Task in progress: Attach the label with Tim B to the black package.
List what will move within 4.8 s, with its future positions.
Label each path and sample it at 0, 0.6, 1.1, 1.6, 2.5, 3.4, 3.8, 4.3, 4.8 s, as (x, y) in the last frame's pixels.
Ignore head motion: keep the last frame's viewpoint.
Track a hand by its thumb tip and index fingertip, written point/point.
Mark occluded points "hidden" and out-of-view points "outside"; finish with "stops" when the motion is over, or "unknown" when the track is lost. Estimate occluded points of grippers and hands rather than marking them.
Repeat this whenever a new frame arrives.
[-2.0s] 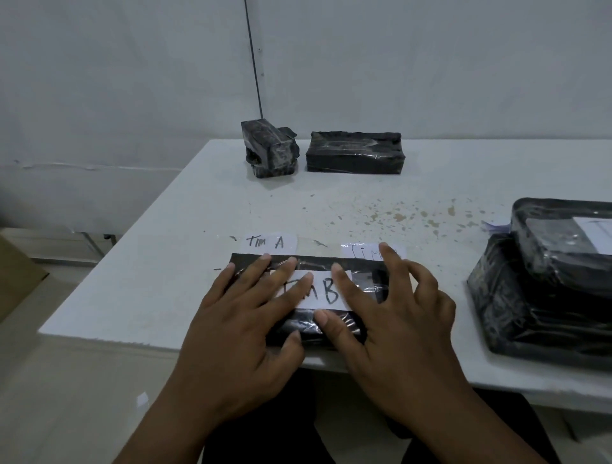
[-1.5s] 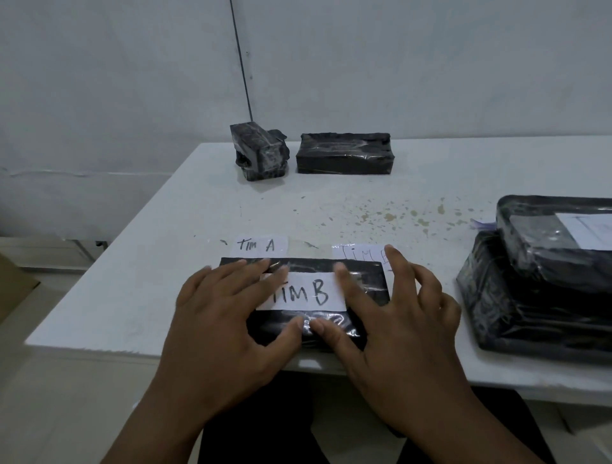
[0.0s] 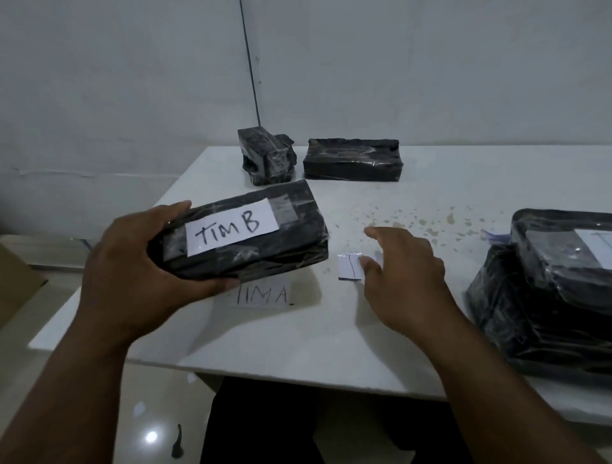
black package with bold TIM B label: (241, 234) (244, 224) (267, 218) (370, 265) (381, 240) stops
long black wrapped package: (353, 160) (353, 160) (353, 160) (353, 160) (353, 160) (353, 160) (353, 160) (363, 165) (378, 125)
thin-lettered TIM B paper label: (356, 267) (353, 267) (366, 249) (368, 230) (343, 210) (375, 110) (377, 135) (377, 133) (370, 102)
left hand: (236, 289)/(194, 203) (242, 275)/(192, 193) (272, 265)/(213, 189) (372, 281)/(335, 215) (296, 200)/(305, 209) (315, 146)/(314, 131) (344, 184)/(334, 153) (375, 181)/(340, 150) (373, 159)/(343, 143)
right hand: (364, 256)/(367, 224) (362, 257)/(359, 253) (378, 235)/(379, 242) (372, 207)/(382, 193) (368, 196)/(374, 189) (408, 120)/(412, 118) (399, 149)/(406, 146) (400, 149)/(406, 144) (399, 122)/(408, 114)

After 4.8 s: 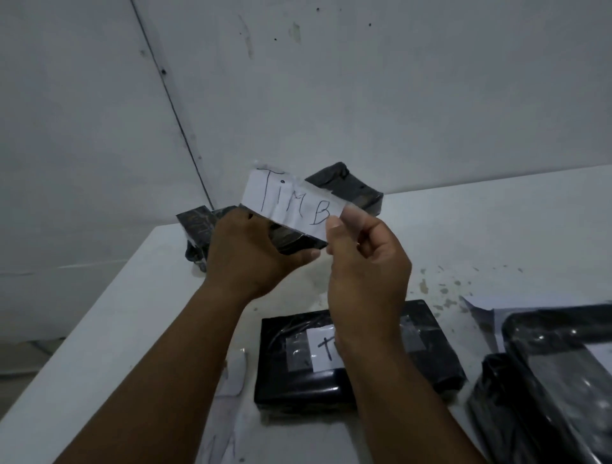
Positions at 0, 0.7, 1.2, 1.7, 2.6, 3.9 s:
long black wrapped package: (320, 206) outside outside outside stops
thin-lettered TIM B paper label: (294, 204) (202, 410) outside outside outside outside
left hand: (319, 248)/(289, 225) outside/(202, 417) outside/(272, 448) outside/(243, 453) outside outside
right hand: (335, 216)/(342, 208) (303, 386)/(302, 359) (340, 457)/(338, 437) (355, 454)/(350, 437) outside outside/(379, 447)

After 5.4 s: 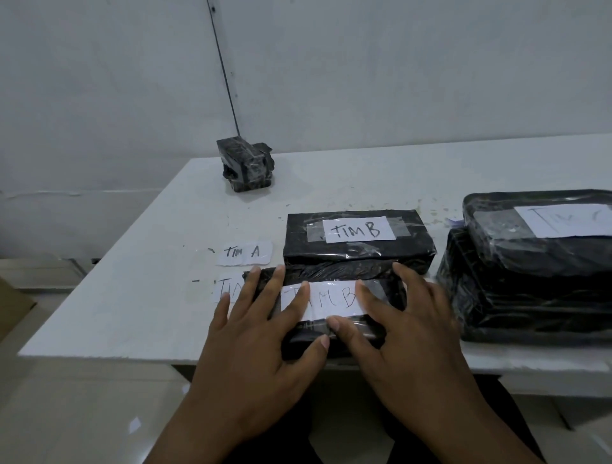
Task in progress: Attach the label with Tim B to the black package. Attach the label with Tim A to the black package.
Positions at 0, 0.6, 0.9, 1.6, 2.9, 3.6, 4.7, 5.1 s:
long black wrapped package: (327, 312) (327, 312) (324, 312) (337, 212) (354, 214) stops
thin-lettered TIM B paper label: (325, 299) (325, 299) (324, 301) (335, 203) (350, 202) stops
large TIM A paper label: (229, 289) (229, 289) (229, 289) (229, 289) (229, 289) (230, 284) (214, 269) (177, 193)
left hand: (324, 339)/(311, 274) (307, 356)/(289, 287) (305, 362)/(296, 301) (308, 260)/(289, 210) (202, 269)/(208, 254) (224, 276)/(216, 276) (191, 258)/(190, 263) (154, 208)/(136, 195)
right hand: (340, 319)/(356, 278) (341, 323)/(353, 261) (341, 321)/(375, 268) (353, 236)/(376, 208) (268, 250)/(255, 225) (248, 297)/(256, 270) (253, 272)/(256, 278) (234, 209)/(239, 226)

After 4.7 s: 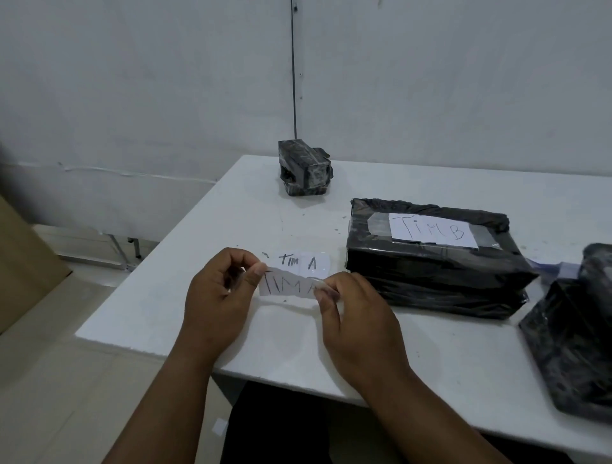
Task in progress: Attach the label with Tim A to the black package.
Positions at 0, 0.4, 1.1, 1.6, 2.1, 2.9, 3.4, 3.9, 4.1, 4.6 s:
large TIM A paper label: (291, 285) (287, 210) (350, 131) (359, 129) (315, 105) (356, 286) (356, 291) (362, 288) (362, 294) (361, 303)
small black wrapped box: (303, 161) (303, 161) (301, 157) (311, 160) (239, 228) (354, 329) (363, 328) stops
left hand: (259, 266)/(256, 271) (228, 208)/(213, 192) (332, 176)/(310, 155) (307, 168)/(297, 158) (238, 256)/(207, 212) (339, 353)/(312, 285) (296, 274)/(294, 301) (287, 263)/(278, 296) (294, 271)/(279, 301) (295, 279)/(276, 305)
right hand: (321, 290)/(323, 297) (325, 225)/(330, 244) (375, 150)/(366, 157) (382, 149)/(373, 159) (350, 125)/(344, 135) (394, 291)/(395, 316) (406, 295)/(397, 320) (419, 288)/(434, 258) (415, 292)/(427, 274) (411, 301)/(429, 281)

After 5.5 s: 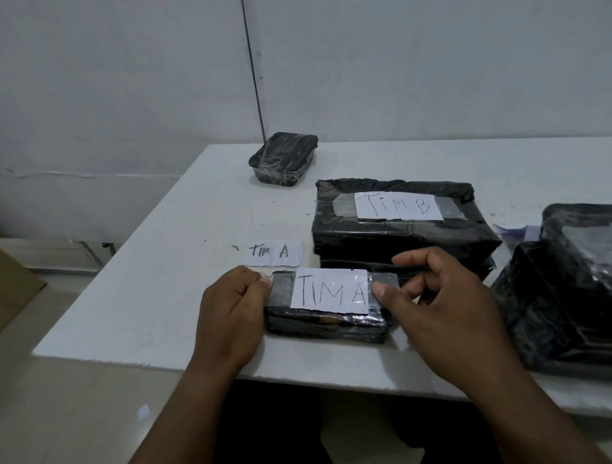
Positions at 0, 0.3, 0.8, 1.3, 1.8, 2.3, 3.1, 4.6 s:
large TIM A paper label: (330, 291) (331, 291) (333, 292) (343, 293) (345, 295) (345, 295) (345, 295) (374, 149)
small black wrapped box: (328, 309) (328, 309) (328, 309) (328, 309) (328, 309) (328, 309) (328, 309) (370, 162)
left hand: (262, 277)/(246, 303) (260, 284)/(260, 296) (261, 297)/(279, 268) (318, 295)/(331, 271) (317, 304)/(332, 270) (318, 300)/(324, 267) (319, 302)/(325, 268) (341, 143)/(311, 110)
right hand: (375, 282)/(394, 263) (376, 283)/(394, 265) (377, 285)/(394, 266) (377, 290)/(394, 267) (411, 282)/(413, 257) (357, 332)/(373, 265) (382, 321)/(391, 266) (432, 134)/(427, 127)

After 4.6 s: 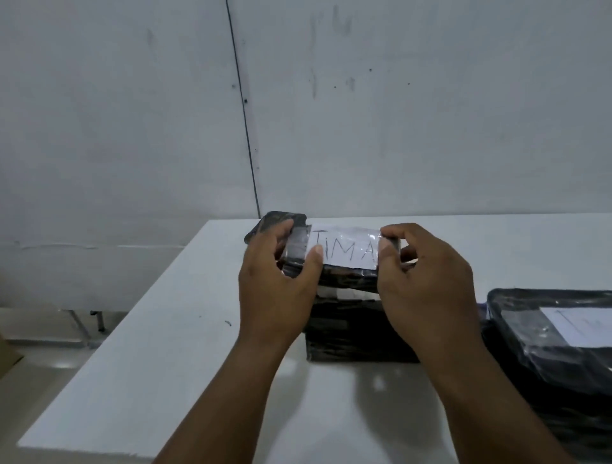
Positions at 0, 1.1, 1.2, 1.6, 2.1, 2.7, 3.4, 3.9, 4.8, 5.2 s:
large TIM A paper label: (344, 248) (355, 260) stops
small bold TIM A paper label: (264, 334) (264, 334) (264, 334) (230, 324) (235, 322) (218, 305) (279, 162) (288, 185) (221, 339) (291, 396)
small black wrapped box: (340, 260) (347, 274) stops
rounded black wrapped container: (274, 226) (274, 226) (274, 226) (274, 226) (274, 226) (274, 226) (274, 226) (271, 238) (231, 374) (255, 411)
left hand: (317, 244)/(294, 218) (244, 327)/(244, 319) (242, 325)/(243, 307) (242, 321)/(246, 315) (242, 318)/(250, 312) (213, 296)/(211, 295) (266, 226)/(247, 213) (285, 255)/(268, 243) (168, 445)/(184, 371) outside/(205, 400)
right hand: (386, 240)/(383, 232) (228, 329)/(219, 283) (238, 331)/(237, 289) (250, 330)/(249, 302) (247, 315)/(253, 309) (235, 305)/(236, 297) (301, 165)/(304, 157) (301, 185)/(308, 176) (257, 299)/(269, 273) (318, 355)/(327, 334)

